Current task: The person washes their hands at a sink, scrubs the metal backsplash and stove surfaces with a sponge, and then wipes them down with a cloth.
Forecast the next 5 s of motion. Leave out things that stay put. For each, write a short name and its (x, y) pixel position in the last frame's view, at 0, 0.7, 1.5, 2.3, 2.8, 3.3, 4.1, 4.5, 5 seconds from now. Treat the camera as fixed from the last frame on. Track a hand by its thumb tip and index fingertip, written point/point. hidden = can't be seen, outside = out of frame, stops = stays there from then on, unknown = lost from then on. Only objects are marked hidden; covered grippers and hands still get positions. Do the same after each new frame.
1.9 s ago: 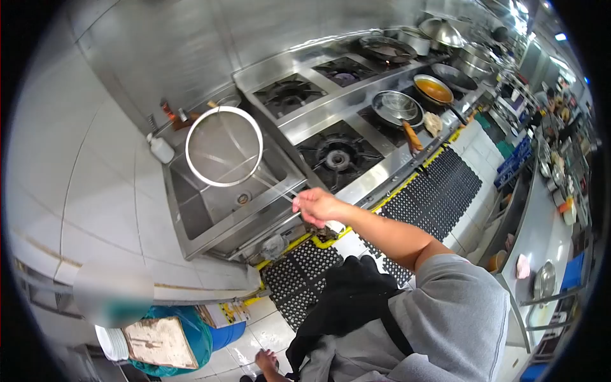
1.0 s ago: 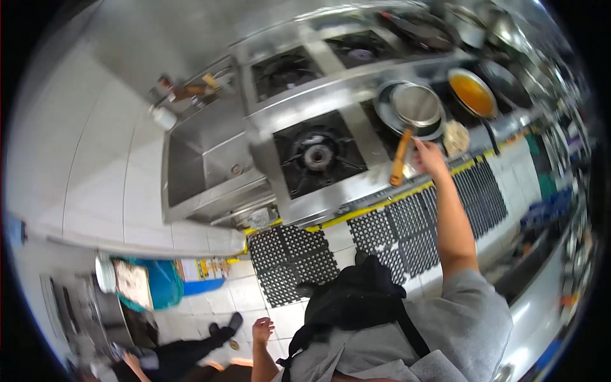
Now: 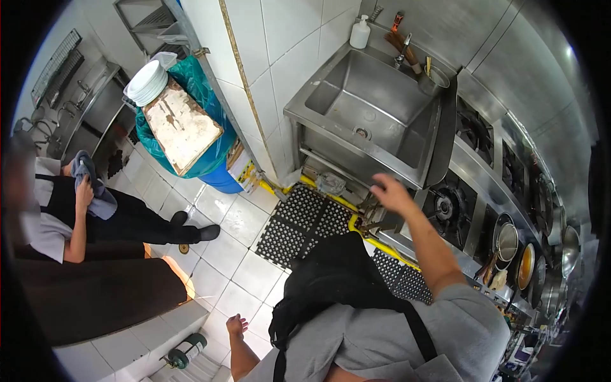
left hand: (238, 314)/(238, 315) (267, 248)/(266, 251) (247, 234)/(247, 237) (269, 248)/(269, 251) (277, 252)/(277, 256) (351, 73)/(351, 77) (395, 52)/(397, 55) (391, 73)/(390, 69) (262, 235)/(253, 238)
right hand: (373, 190)/(376, 178) (310, 110)/(320, 109) (328, 76)/(325, 64) (391, 54)/(391, 58) (382, 53)/(386, 60) (392, 57)/(389, 58) (396, 58)/(391, 58) (396, 48)/(397, 49) (396, 61)/(397, 54)

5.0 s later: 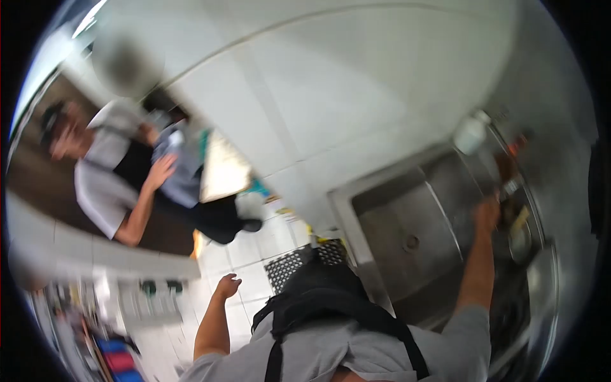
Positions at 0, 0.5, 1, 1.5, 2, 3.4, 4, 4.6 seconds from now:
left hand: (241, 282)/(235, 277) (237, 316)/(236, 324) (234, 264)/(236, 262) (222, 273)/(223, 272) (247, 281)/(247, 281) (272, 346)/(271, 344) (261, 342)/(262, 337) (258, 340)/(259, 336)
right hand: (485, 200)/(492, 191) (403, 259)/(402, 263) (378, 292)/(391, 289) (306, 360)/(312, 360) outside outside outside outside

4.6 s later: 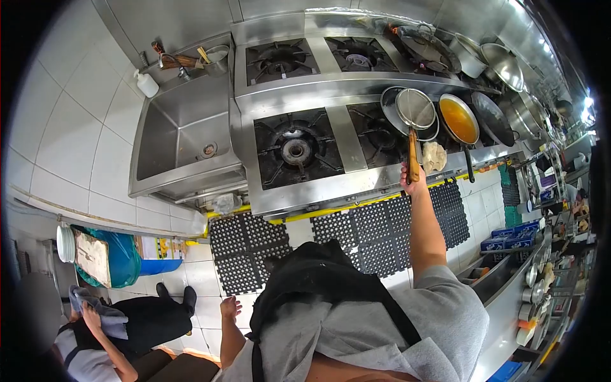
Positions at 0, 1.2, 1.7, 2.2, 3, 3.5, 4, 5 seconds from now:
left hand: (234, 296)/(235, 297) (235, 306)/(236, 306) (248, 327)/(250, 329) (243, 315)/(246, 317) (219, 337)/(222, 336) (225, 335)/(227, 334) (205, 311)/(206, 310) (229, 338)/(228, 337)
right hand: (412, 160)/(405, 164) (364, 237)/(365, 242) (356, 236)/(356, 239) (352, 243)/(355, 242) (262, 240)/(270, 243) (244, 239)/(255, 242) (275, 230)/(284, 237) (186, 221)/(190, 221)

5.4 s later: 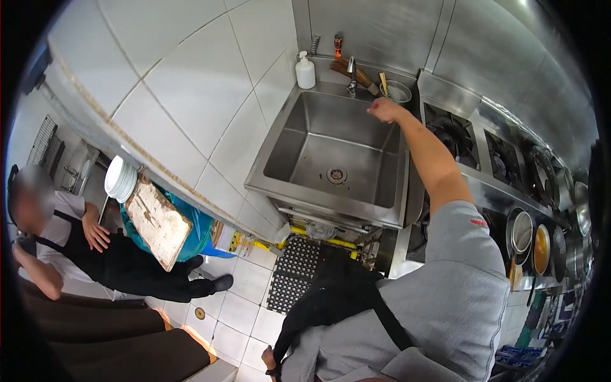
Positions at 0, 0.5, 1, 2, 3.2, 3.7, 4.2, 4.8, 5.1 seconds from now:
green scouring pad: hidden hidden hidden hidden (395, 84) (397, 81) (387, 95) hidden hidden
left hand: (272, 342)/(275, 342) (265, 317)/(268, 319) (272, 310)/(274, 314) (276, 307)/(278, 311) (284, 311)/(281, 316) (277, 309)/(274, 314) (274, 306)/(276, 309) (277, 310)/(279, 313) (278, 312)/(277, 316)
right hand: (368, 111)/(375, 113) (389, 90)/(386, 79) (392, 96)/(390, 88) (392, 97)/(386, 89) (392, 68)/(400, 75) (396, 63)/(400, 68) (394, 65)/(402, 63) (392, 97)/(392, 97) (390, 92)/(388, 87)

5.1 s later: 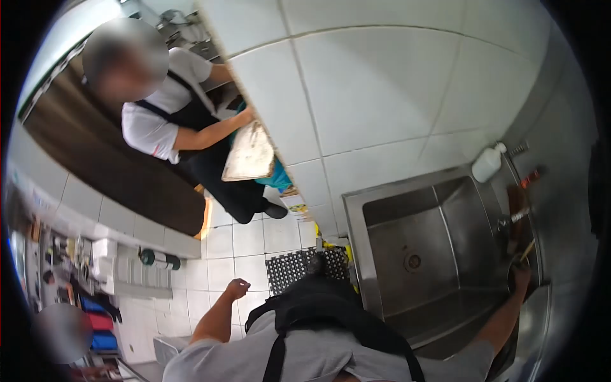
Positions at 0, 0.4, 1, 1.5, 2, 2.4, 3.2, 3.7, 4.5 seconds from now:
left hand: (249, 284)/(247, 285) (255, 279)/(252, 279) (251, 287)/(248, 288) (260, 277)/(257, 277) (254, 286)/(253, 286) (256, 288)/(255, 289) (257, 277)/(254, 278) (251, 285)/(250, 286) (260, 264)/(264, 265)
right hand: (516, 268)/(521, 261) (513, 268)/(522, 264) (531, 268)/(533, 267) (516, 269)/(518, 267) (543, 267)/(545, 264) (535, 270)/(539, 267) (512, 266)/(518, 261) (521, 264)/(528, 262) (532, 235)/(529, 231)

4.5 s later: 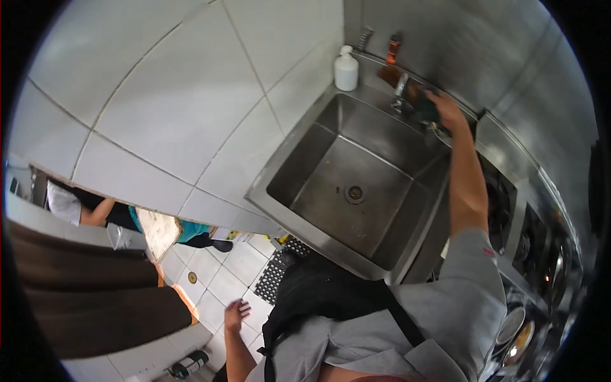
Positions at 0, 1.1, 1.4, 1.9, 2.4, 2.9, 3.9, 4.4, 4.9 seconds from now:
green scouring pad: (426, 107) (316, 206) (312, 190) (336, 174) hidden hidden (376, 167) (346, 197) (356, 210)
left hand: (238, 301)/(242, 299) (295, 191)/(306, 190) (305, 193)/(302, 195) (311, 212)/(307, 200) (245, 291)/(249, 294) (241, 296)/(245, 296) (253, 254)/(257, 249) (213, 239)/(219, 232) (161, 226)/(165, 221)
right hand: (428, 91)/(423, 90) (308, 199)/(308, 197) (312, 175)/(314, 173) (330, 155)/(324, 163) (446, 101)/(453, 94) (446, 123)/(450, 117) (385, 147)/(376, 148) (364, 187)/(348, 175) (372, 193)/(360, 196)

